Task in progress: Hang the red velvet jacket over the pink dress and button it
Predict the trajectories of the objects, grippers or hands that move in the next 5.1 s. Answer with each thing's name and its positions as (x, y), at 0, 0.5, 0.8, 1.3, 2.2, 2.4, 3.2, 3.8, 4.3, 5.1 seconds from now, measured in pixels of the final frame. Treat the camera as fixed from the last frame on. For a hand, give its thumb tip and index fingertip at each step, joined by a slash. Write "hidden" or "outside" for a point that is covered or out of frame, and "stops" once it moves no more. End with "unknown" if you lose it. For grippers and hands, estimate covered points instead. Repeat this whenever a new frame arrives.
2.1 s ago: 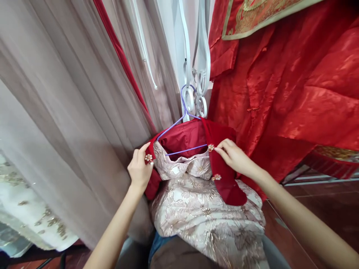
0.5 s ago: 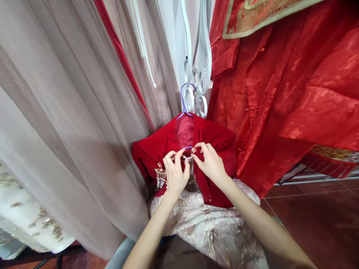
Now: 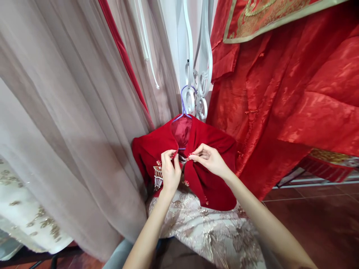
left hand: (176, 157)/(176, 152) (182, 159)/(176, 156) (182, 161)/(180, 157) (185, 162)/(178, 158) (185, 163)/(180, 158) (184, 161)/(182, 156) (185, 160)/(185, 158) stops
right hand: (191, 157)/(196, 156) (188, 158)/(185, 155) (187, 158)/(184, 156) (189, 158)/(184, 157) (188, 158)/(182, 155) (188, 158)/(183, 155) (188, 156)/(183, 152) (188, 157)/(184, 152) stops

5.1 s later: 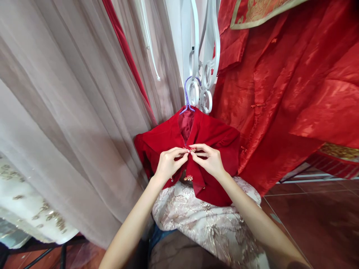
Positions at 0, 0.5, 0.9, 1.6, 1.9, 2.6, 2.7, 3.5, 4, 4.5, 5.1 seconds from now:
red velvet jacket: (195, 141) (194, 142) (195, 140) (193, 150) (192, 151) stops
left hand: (188, 156)/(191, 153) (187, 155)/(190, 154) (189, 154)/(189, 151) (177, 173)/(187, 172) (181, 179)/(181, 176) (166, 165)/(163, 166) (166, 165)/(162, 166) (169, 169)/(167, 165) (169, 170)/(168, 168) (176, 180)/(171, 176) (179, 184)/(174, 174)
right hand: (192, 155)/(190, 148) (194, 155)/(189, 149) (193, 153)/(191, 147) (191, 178)/(196, 176) (182, 185)/(186, 180) (182, 176)/(177, 171) (179, 174)/(175, 168) (172, 166)/(168, 163) (170, 167)/(168, 163) (179, 186)/(180, 177) (186, 184)/(188, 184)

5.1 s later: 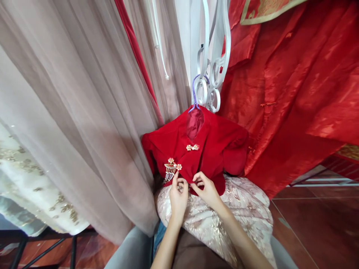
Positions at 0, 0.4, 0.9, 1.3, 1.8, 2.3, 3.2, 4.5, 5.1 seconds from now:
left hand: (185, 182)/(180, 172) (176, 181)/(162, 171) (177, 182)/(171, 175) (175, 180)/(177, 179) (178, 181)/(177, 177) (175, 178)/(174, 175) (178, 183)/(178, 179) (173, 172)/(172, 169) (174, 160)/(172, 158)
right hand: (192, 183)/(193, 182) (190, 183)/(194, 182) (192, 186)/(189, 187) (184, 179)/(176, 170) (182, 178)/(175, 168) (183, 178)/(178, 171) (188, 186)/(185, 179) (184, 185)/(186, 184) (186, 189)/(187, 188)

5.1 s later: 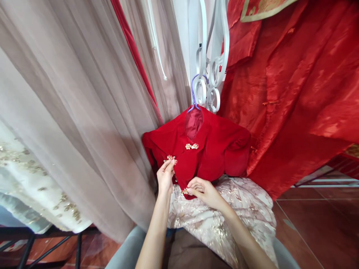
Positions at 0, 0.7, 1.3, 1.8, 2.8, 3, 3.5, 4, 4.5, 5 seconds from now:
red velvet jacket: (196, 150) (197, 150) (202, 151) (203, 150) (200, 131) (196, 132) (196, 141) (158, 181) stops
pink brocade dress: (213, 217) (213, 217) (213, 217) (213, 217) (213, 217) (213, 217) (209, 193) (209, 195) (209, 197) (210, 199)
left hand: (175, 160)/(173, 159) (174, 162)/(172, 160) (195, 150)/(195, 148) (195, 147)/(197, 149) (143, 143)/(144, 133) (141, 130)/(141, 129) (153, 145)/(156, 144) (161, 134)/(162, 131) (138, 149)/(141, 148) (152, 161)/(152, 162)
right hand: (187, 190)/(188, 189) (187, 192)/(188, 190) (192, 196)/(193, 194) (194, 194)/(196, 193) (226, 140)/(243, 129) (231, 128)/(237, 126) (245, 131)/(243, 127) (235, 126)/(232, 126) (259, 142)/(259, 141) (258, 144)/(256, 144)

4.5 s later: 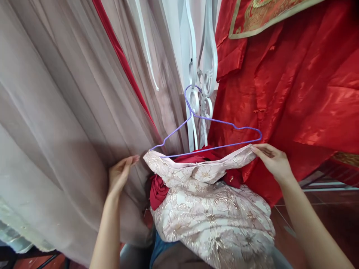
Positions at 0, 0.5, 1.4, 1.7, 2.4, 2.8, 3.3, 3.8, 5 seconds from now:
left hand: (133, 158)/(136, 156) (147, 170)/(147, 171) (164, 139)/(164, 141) (164, 139)/(164, 141) (141, 151)/(142, 151) (133, 153)/(134, 154) (139, 140)/(141, 141) (133, 148)/(135, 149) unknown
right hand: (253, 149)/(253, 148) (251, 151)/(250, 151) (259, 143)/(261, 144) (259, 142)/(260, 143) (225, 136)/(224, 137) stops

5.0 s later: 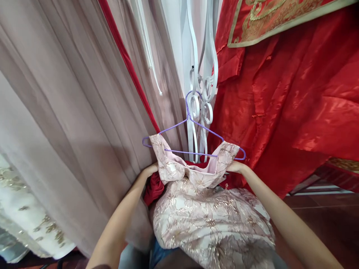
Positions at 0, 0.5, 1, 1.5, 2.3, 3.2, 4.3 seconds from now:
red velvet jacket: hidden (189, 163) (192, 159) (190, 146) (193, 149) (197, 150) (195, 155)

